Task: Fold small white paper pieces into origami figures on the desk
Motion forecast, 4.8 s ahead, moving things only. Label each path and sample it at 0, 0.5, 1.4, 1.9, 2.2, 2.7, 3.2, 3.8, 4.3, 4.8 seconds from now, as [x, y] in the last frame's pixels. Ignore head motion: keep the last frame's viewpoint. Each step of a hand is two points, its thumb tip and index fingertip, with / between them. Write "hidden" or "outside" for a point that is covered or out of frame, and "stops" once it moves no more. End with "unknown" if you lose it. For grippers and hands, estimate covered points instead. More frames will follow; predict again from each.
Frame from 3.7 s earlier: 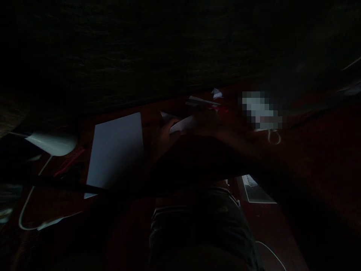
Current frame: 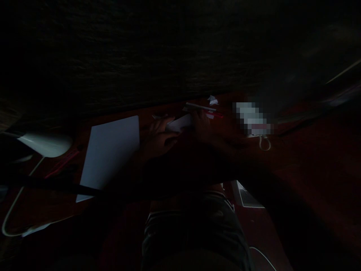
creased white paper sheet: [178, 123] [176, 127] [176, 126] [172, 128] [173, 127] [171, 128] [180, 125] [180, 157] [177, 130] [173, 125]
left hand: [176, 141]/[180, 136] [168, 140]/[168, 142] [165, 139]/[164, 143] [156, 134]/[166, 117] [157, 130]/[165, 123] [154, 119]/[153, 123] [159, 128]/[164, 125] [172, 139]/[171, 139] [163, 121]/[162, 127] [158, 119]/[156, 125]
right hand: [182, 128]/[187, 111] [194, 124]/[189, 109] [195, 123]/[187, 113] [191, 125]/[189, 124] [193, 122]/[191, 121] [190, 120]/[192, 117] [198, 114]/[198, 106] [185, 133]/[180, 125] [185, 126]/[183, 124] [184, 133]/[183, 129]

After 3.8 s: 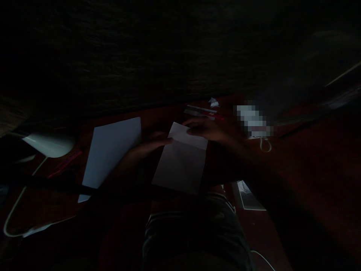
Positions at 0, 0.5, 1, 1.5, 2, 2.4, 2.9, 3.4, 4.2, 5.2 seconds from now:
creased white paper sheet: [182, 158] [178, 131] [175, 126] [172, 123] [184, 138] [184, 144] [186, 149] [176, 144] stops
left hand: [174, 140]/[173, 140] [165, 122]/[164, 128] [161, 120]/[158, 126] [155, 118]/[155, 123] [168, 127]/[164, 124] [158, 125]/[165, 124] [186, 155]/[187, 136] [178, 144]/[178, 127] [176, 141]/[175, 130] [175, 138]/[173, 127]
right hand: [187, 134]/[182, 126] [187, 127]/[185, 125] [186, 134]/[184, 130] [186, 141]/[184, 134] [190, 123]/[186, 118] [193, 124]/[187, 125] [198, 123]/[186, 119] [174, 146]/[175, 126] [171, 145]/[174, 128] [171, 138]/[177, 126]

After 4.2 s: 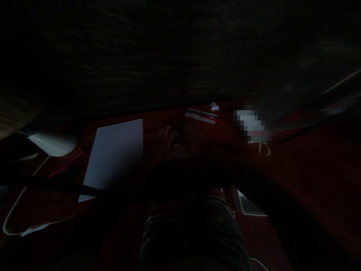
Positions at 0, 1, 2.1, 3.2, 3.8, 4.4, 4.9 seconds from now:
creased white paper sheet: [178, 145] [179, 145] [178, 143] [166, 142] stops
red-handled knife: [207, 115] [207, 115] [207, 115] [207, 115] [209, 114] [195, 130] [189, 127]
left hand: [176, 143]/[176, 133] [176, 141]/[174, 130] [176, 139]/[163, 127] [175, 141]/[174, 126] [170, 135]/[172, 126] [172, 136]/[173, 126] unknown
right hand: [171, 147]/[175, 131] [172, 140]/[178, 128] [178, 134]/[186, 126] [215, 116]/[213, 114] [206, 113]/[210, 119] [195, 129]/[201, 127] [194, 130]/[190, 127]

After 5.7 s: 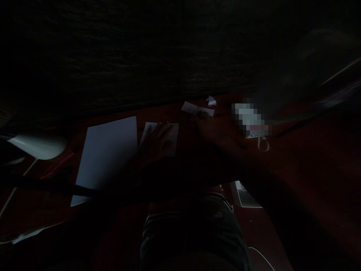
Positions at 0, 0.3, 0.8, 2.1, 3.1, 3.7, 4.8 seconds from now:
creased white paper sheet: [159, 139] [159, 139] [159, 139] [159, 140] [165, 144] [166, 145] [163, 144]
red-handled knife: [189, 121] [191, 122] [182, 123] [183, 121] [194, 117] [191, 112] [183, 131]
left hand: [173, 143]/[173, 127] [173, 143]/[173, 127] [175, 147]/[168, 128] [174, 147]/[169, 128] [173, 142]/[171, 133] [163, 129]/[165, 130] [174, 152]/[169, 134]
right hand: [195, 123]/[190, 120] [195, 124]/[191, 122] [188, 127]/[184, 125] [190, 121]/[187, 121] [195, 117]/[192, 117] [197, 115]/[195, 115] [191, 133]/[186, 133]

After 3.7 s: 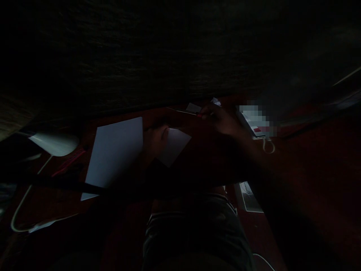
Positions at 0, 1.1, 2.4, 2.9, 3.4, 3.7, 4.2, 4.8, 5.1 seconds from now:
red-handled knife: [195, 114] [186, 131] [194, 134] [187, 132] [186, 127] [192, 122] [208, 110] [209, 105] [210, 102]
white paper strip: hidden hidden hidden hidden hidden [180, 136] [180, 136] [192, 137] [193, 133]
left hand: [168, 130]/[169, 131] [177, 152]/[173, 134] [175, 157]/[173, 139] [175, 157]/[173, 138] [175, 156]/[172, 138] [175, 156]/[173, 140] [178, 153]/[177, 141] [186, 138]/[191, 132] [190, 133]/[192, 129]
right hand: [201, 116]/[199, 117] [194, 134]/[190, 134] [194, 130]/[191, 130] [186, 130]/[183, 131] [190, 125]/[186, 122] [193, 121]/[191, 119] [212, 113]/[208, 110] [214, 109]/[208, 106] [215, 106]/[211, 104]

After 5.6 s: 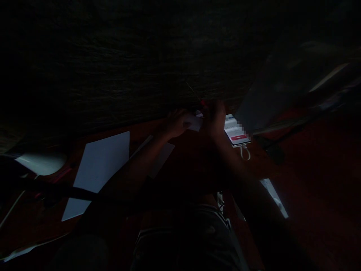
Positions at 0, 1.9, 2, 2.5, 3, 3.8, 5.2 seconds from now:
creased white paper sheet: [154, 157] [154, 157] [154, 157] [154, 157] [154, 157] [155, 155] [154, 146]
red-handled knife: [200, 99] [195, 106] [195, 107] [195, 107] [192, 115] [180, 123] [174, 121]
white paper strip: [191, 124] [184, 127] [184, 126] [169, 124] [168, 125] [164, 123] [164, 123]
white paper strip: [192, 121] [186, 125] [186, 124] [171, 123] [169, 124] [164, 122] [164, 122]
left hand: [190, 125]/[191, 115] [184, 127]/[185, 123] [183, 127]/[186, 123] [169, 122]/[173, 120] [161, 121]/[165, 117] [154, 145]/[151, 135] [143, 135]/[145, 140]
right hand: [205, 107]/[204, 101] [200, 112]/[200, 110] [200, 111]/[199, 110] [200, 111]/[199, 110] [196, 119]/[194, 117] [182, 123]/[181, 120] [164, 132]/[171, 137]

